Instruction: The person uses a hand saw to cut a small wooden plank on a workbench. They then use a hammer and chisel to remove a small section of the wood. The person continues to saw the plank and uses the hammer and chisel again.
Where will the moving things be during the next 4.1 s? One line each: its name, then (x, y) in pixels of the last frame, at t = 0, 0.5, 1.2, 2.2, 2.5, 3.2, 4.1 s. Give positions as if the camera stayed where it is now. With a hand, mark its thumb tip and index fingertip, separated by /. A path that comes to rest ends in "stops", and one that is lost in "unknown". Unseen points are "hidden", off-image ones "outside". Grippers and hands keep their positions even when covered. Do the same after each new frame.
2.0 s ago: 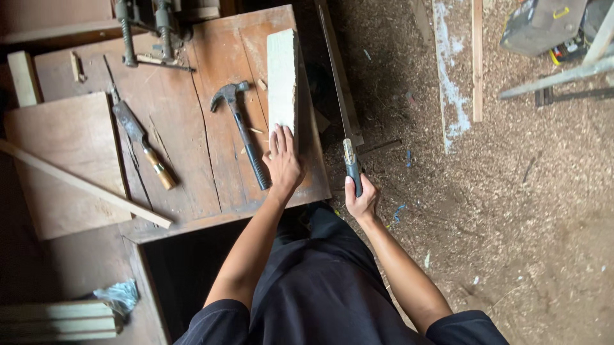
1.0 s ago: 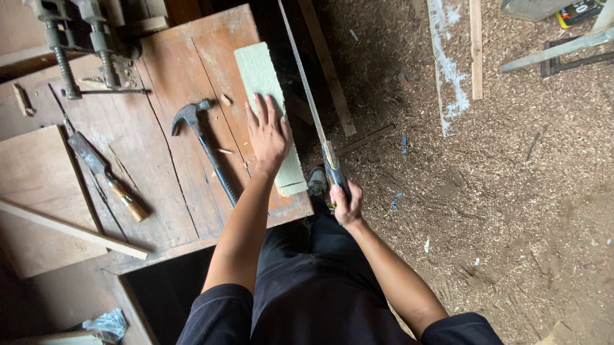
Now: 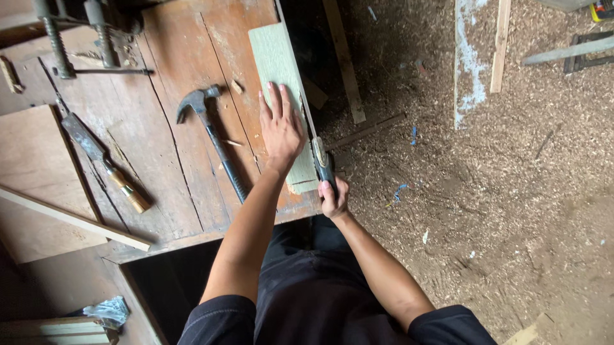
pale wooden plank: (284, 107) (286, 111) (241, 122) (267, 87) (269, 86) (262, 62) (269, 58)
hand saw with grey and orange handle: (307, 110) (323, 118) (324, 117) (364, 114) (343, 112) (319, 104) (306, 110)
left hand: (294, 113)/(279, 85) (309, 112)/(282, 83) (239, 138)/(232, 103) (282, 89)/(278, 83) (303, 95)/(249, 86) (281, 84)/(250, 58) (287, 76)/(256, 50)
right hand: (326, 183)/(322, 189) (348, 193)/(343, 203) (347, 187)/(342, 193) (366, 179)/(361, 191) (353, 185)/(350, 191) (336, 174)/(330, 177) (326, 168)/(325, 182)

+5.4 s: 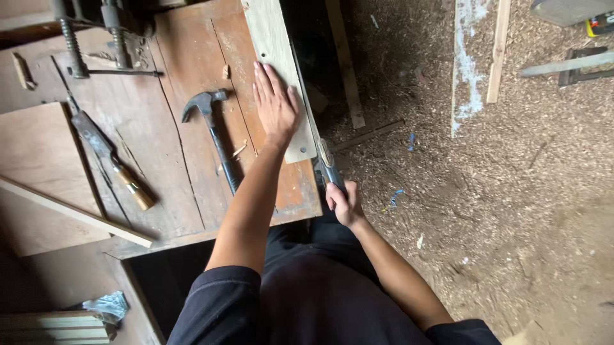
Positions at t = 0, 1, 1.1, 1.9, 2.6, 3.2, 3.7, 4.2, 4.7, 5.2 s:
pale wooden plank: (279, 69) (272, 63) (276, 63) (277, 70) (276, 66) (276, 62) (273, 59) (273, 63) (271, 60) (271, 58)
hand saw with grey and orange handle: (312, 115) (309, 107) (313, 118) (327, 118) (311, 114) (316, 131) (310, 103) (317, 141) (318, 133) (324, 137)
right hand: (322, 165)/(324, 187) (325, 168)/(327, 188) (326, 169)/(329, 191) (348, 182)/(344, 195) (328, 172)/(329, 190) (329, 180)/(332, 200) (326, 162)/(326, 182) (327, 176)/(330, 199) (334, 178)/(337, 196) (330, 161)/(330, 177)

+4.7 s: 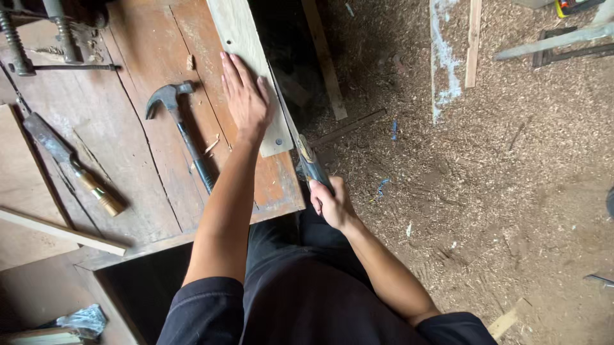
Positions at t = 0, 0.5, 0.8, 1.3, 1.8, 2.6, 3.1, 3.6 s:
hand saw with grey and orange handle: (296, 132) (305, 136) (302, 127) (294, 139) (296, 141) (288, 116) (284, 111) (294, 143)
right hand: (314, 178)/(318, 196) (312, 161)/(311, 177) (313, 173)/(312, 185) (307, 190)/(307, 196) (308, 202)/(307, 207) (293, 162)/(299, 174) (292, 165)/(298, 178) (294, 179)/(294, 176)

